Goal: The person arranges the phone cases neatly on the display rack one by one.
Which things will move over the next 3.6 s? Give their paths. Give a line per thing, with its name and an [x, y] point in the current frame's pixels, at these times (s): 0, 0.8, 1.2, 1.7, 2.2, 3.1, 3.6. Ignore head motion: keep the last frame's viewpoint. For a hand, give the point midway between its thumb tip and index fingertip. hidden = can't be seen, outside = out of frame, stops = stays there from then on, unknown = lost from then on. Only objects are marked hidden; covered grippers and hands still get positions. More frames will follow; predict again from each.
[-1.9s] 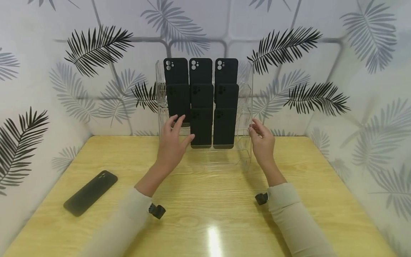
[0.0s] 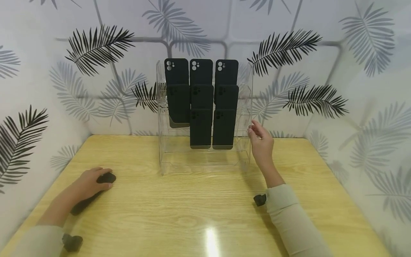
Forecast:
black phone case: [93, 193] [111, 177] [122, 159] [147, 136] [165, 120] [178, 127] [180, 128]
left hand: [121, 174] [133, 156] [137, 139] [156, 118] [170, 103] [184, 111] [187, 114]

